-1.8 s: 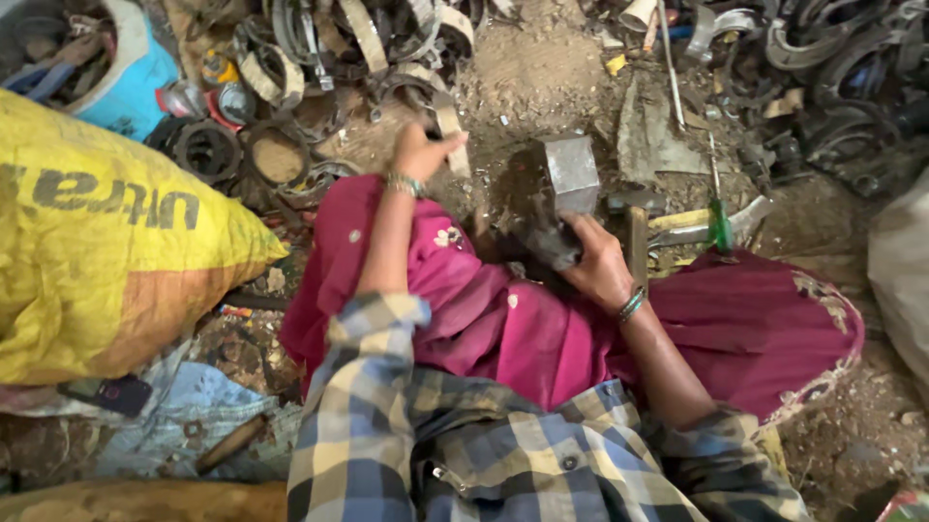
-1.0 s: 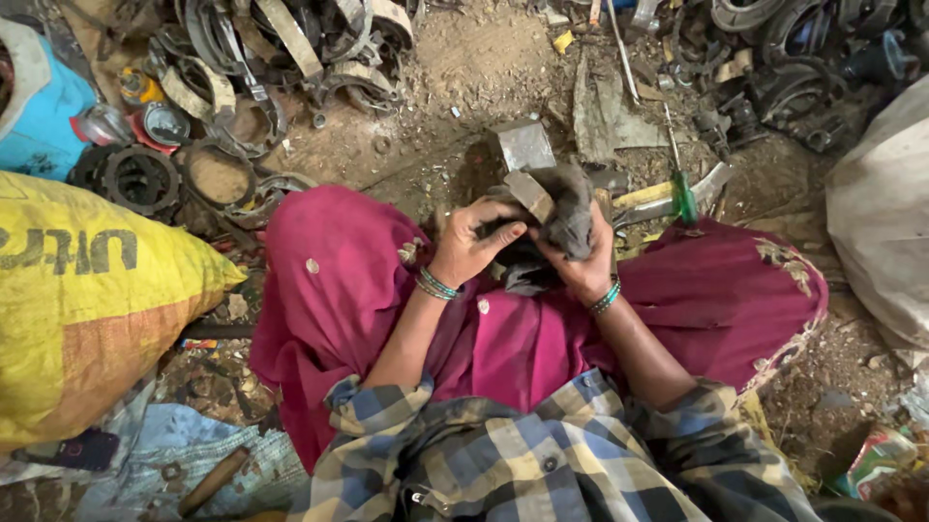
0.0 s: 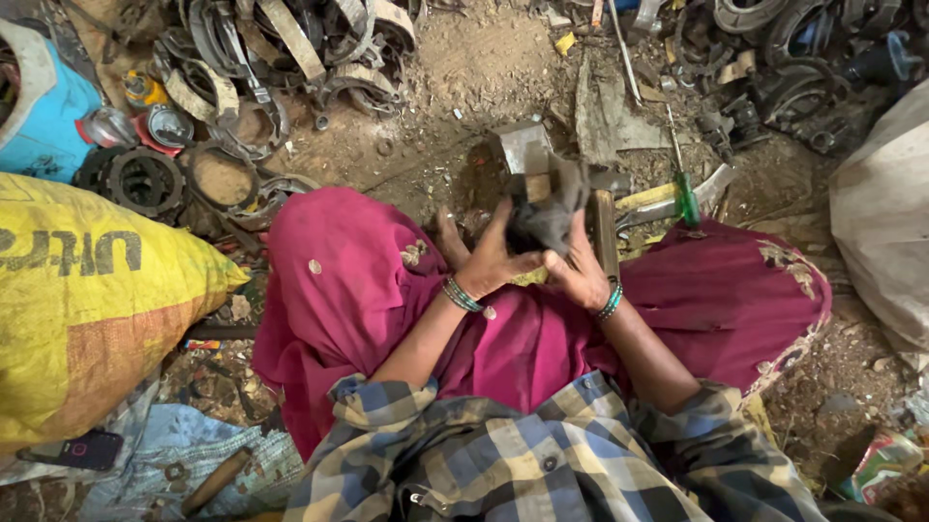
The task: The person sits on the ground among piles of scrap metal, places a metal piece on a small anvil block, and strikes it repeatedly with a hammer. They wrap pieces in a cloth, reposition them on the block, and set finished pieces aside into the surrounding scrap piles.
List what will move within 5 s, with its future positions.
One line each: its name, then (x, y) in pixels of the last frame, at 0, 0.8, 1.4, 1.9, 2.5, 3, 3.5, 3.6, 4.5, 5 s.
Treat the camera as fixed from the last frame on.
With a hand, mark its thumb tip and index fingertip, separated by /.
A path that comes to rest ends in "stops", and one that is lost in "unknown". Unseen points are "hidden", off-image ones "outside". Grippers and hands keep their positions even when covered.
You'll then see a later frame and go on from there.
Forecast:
curved metal brake shoe: (539, 188) (520, 202) (519, 206) (489, 167) (493, 179) (498, 175) (508, 167) (510, 167) (519, 157) (527, 160)
dark grey cloth rag: (546, 218) (514, 232) (517, 236) (475, 183) (475, 187) (495, 190) (502, 179) (504, 181) (514, 171) (519, 176)
wooden-handled hammer: (604, 220) (604, 220) (604, 220) (606, 245) (603, 249) (598, 243) (603, 225) (594, 209) (569, 214) (805, 226)
left hand: (536, 252)/(514, 193) (524, 252)/(515, 198) (538, 254)/(514, 200) (481, 200)/(475, 160) (476, 204)/(479, 160) (492, 205)/(478, 160) (492, 189)/(482, 159) (492, 187)/(484, 159) (501, 176)/(493, 151) (503, 178)/(497, 154)
right hand: (543, 256)/(572, 190) (538, 226)/(548, 203) (535, 230)/(539, 223) (599, 235)/(605, 216) (587, 250)/(611, 223) (607, 234)/(592, 237) (583, 249)/(595, 240) (575, 255)/(602, 225) (562, 246)/(577, 230) (737, 221)/(728, 198)

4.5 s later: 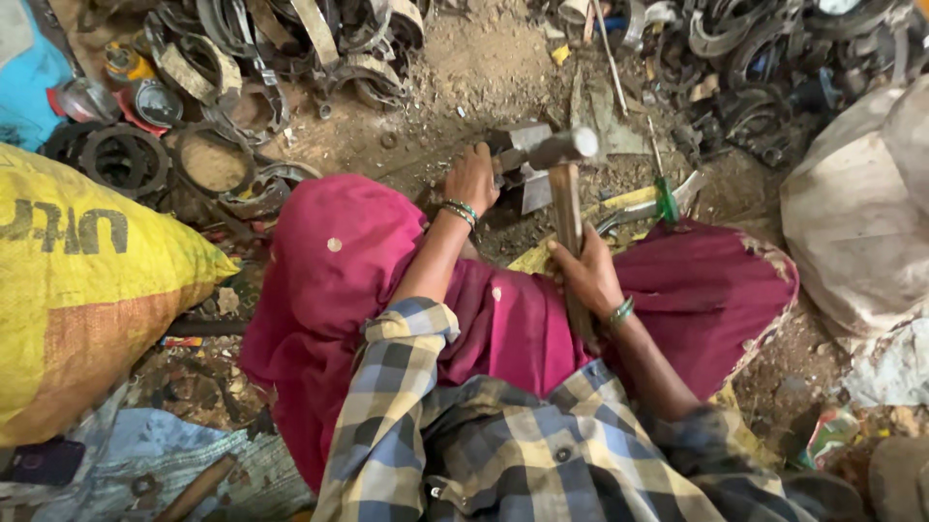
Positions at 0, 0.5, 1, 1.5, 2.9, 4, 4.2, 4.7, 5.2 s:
wooden-handled hammer: (568, 210) (803, 212) (789, 120) (610, 167) (585, 186) (839, 170) (831, 183) (763, 129) (597, 178)
right hand: (555, 243)/(568, 228) (733, 211)/(721, 192) (722, 205)/(718, 208) (602, 198)/(611, 196) (580, 207)/(592, 219) (837, 210)/(791, 198) (819, 180)/(784, 170) (703, 209)/(699, 209) (590, 210)/(600, 212)

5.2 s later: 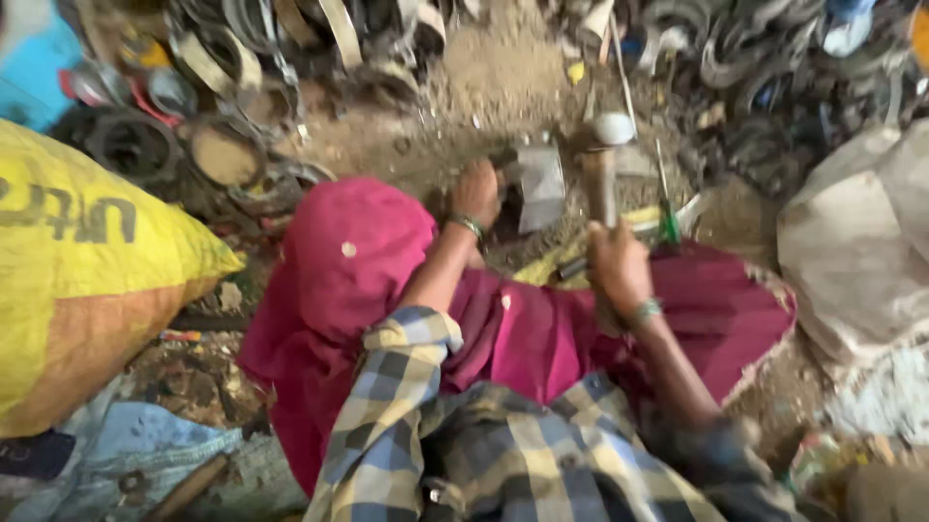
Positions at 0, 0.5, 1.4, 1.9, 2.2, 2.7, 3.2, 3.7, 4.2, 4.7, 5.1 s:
wooden-handled hammer: (602, 196) (821, 204) (594, 204) (862, 194) (606, 186) (822, 214) (797, 158) (614, 209) (831, 244) (712, 193) (679, 190)
right hand: (594, 227)/(603, 229) (778, 199)/(771, 193) (595, 232)/(608, 235) (880, 189)/(855, 176) (597, 218)/(611, 225) (805, 207)/(785, 197) (758, 217)/(728, 224) (607, 236)/(605, 239) (839, 251)/(789, 239) (697, 251)/(683, 246) (639, 231)/(644, 229)

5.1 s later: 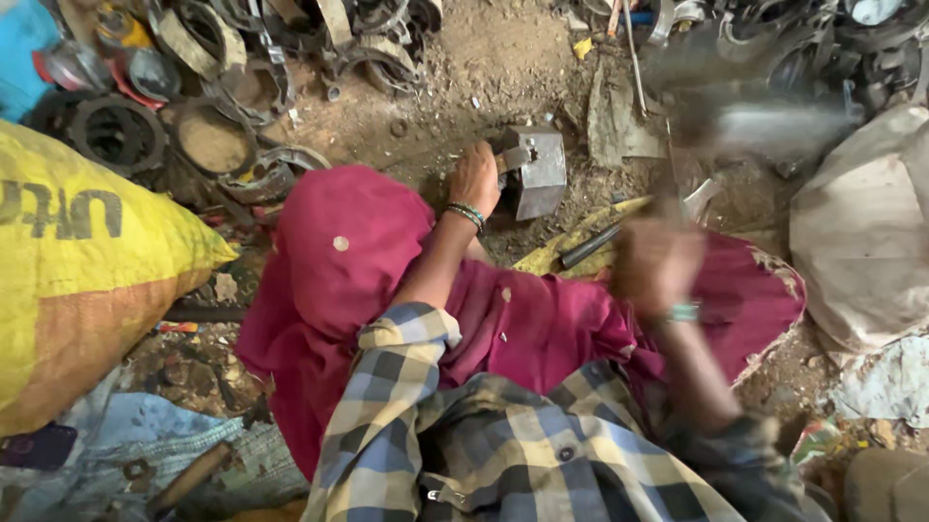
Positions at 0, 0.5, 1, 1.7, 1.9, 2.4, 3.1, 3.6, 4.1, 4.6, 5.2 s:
curved metal brake shoe: (511, 158) (498, 141) (528, 160) (542, 180) (541, 185) (522, 170) (522, 178) (556, 198) (659, 184) (650, 235) (539, 230)
dark grey cloth rag: (507, 174) (497, 157) (538, 165) (546, 167) (546, 172) (538, 171) (558, 171) (560, 193) (522, 189) (494, 275) (509, 238)
wooden-handled hammer: (690, 174) (620, 228) (756, 226) (814, 248) (811, 263) (623, 227) (615, 255) stops
left hand: (486, 164)/(485, 147) (484, 159)/(475, 134) (525, 186)/(510, 153) (527, 196)/(522, 162) (524, 204)/(519, 166) (519, 192)/(510, 159) (536, 226)/(526, 149) (517, 242)/(530, 159) (499, 214)/(506, 149) (494, 232)/(522, 212) (475, 183)/(504, 185)
right hand: (646, 218)/(651, 214) (606, 251)/(605, 262) (680, 271)/(690, 254) (742, 283)/(740, 249) (704, 274)/(698, 253) (610, 238)/(610, 243) (596, 217)/(609, 194) (597, 219)/(613, 197) (694, 234)/(704, 236) (701, 278)/(710, 288) (594, 252)/(594, 234)

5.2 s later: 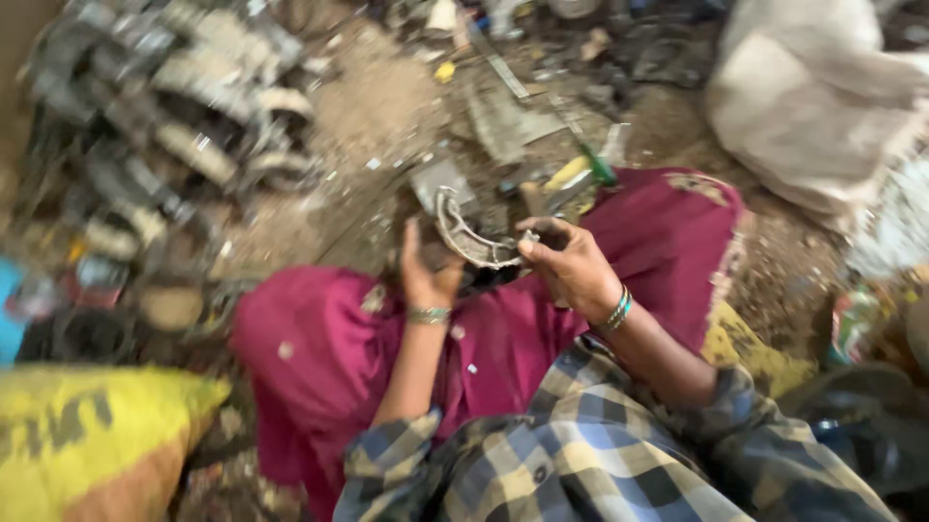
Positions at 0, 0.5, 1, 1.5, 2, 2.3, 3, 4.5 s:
curved metal brake shoe: (472, 244) (840, 84) hidden hidden hidden hidden hidden hidden
curved brake shoe with tan lining: (274, 165) (274, 165) (274, 165) (274, 165) (274, 165) (274, 165) (277, 171) (342, 208)
broken brake lining pieces: hidden (381, 257) (402, 278) hidden hidden hidden hidden hidden
left hand: (410, 224)/(436, 215) (359, 236)/(372, 236) (378, 271)/(386, 267) unknown
right hand: (529, 240)/(523, 223) (873, 88)/(851, 71) (537, 195)/(545, 188) (529, 203)/(533, 191) (535, 202)/(537, 190) (539, 203)/(542, 195) (535, 210)/(539, 199) (529, 206)/(538, 197)

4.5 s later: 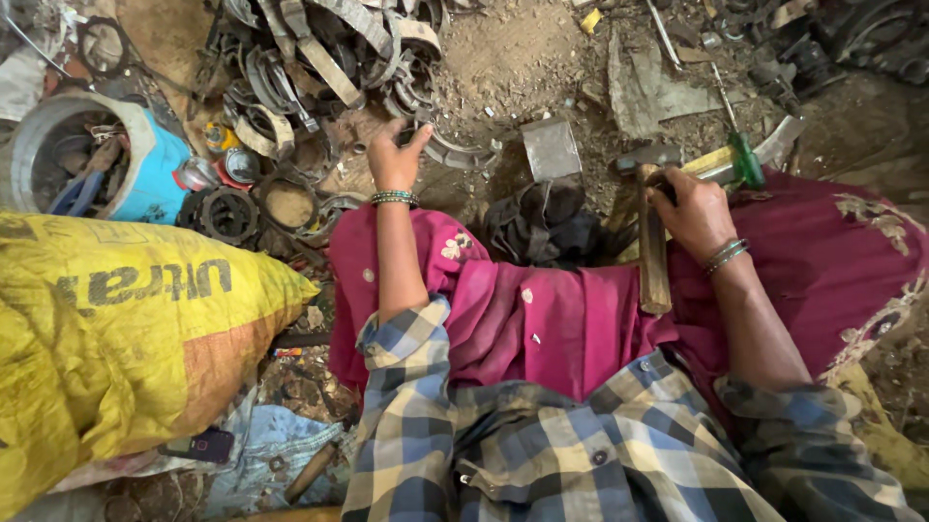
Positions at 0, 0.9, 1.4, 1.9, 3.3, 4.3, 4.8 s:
dark grey cloth rag: (541, 223) (541, 223) (595, 246) (603, 253) (549, 247) stops
steel anvil block: (552, 152) (552, 152) (552, 152) (549, 154) (572, 145) stops
curved brake shoe with tan lining: (451, 152) (422, 133) (403, 178) stops
left hand: (431, 124)/(419, 120) (446, 140)/(422, 118) (571, 252)/(572, 249) (591, 264)/(592, 266) (530, 237)/(524, 238) (539, 199)/(535, 198) (546, 212)/(525, 162)
right hand: (648, 192)/(662, 184) (645, 197)/(654, 186) (564, 174)/(598, 125) (557, 184)/(548, 113) (573, 147)/(590, 73) (568, 163)/(583, 88) (568, 164)/(584, 87)

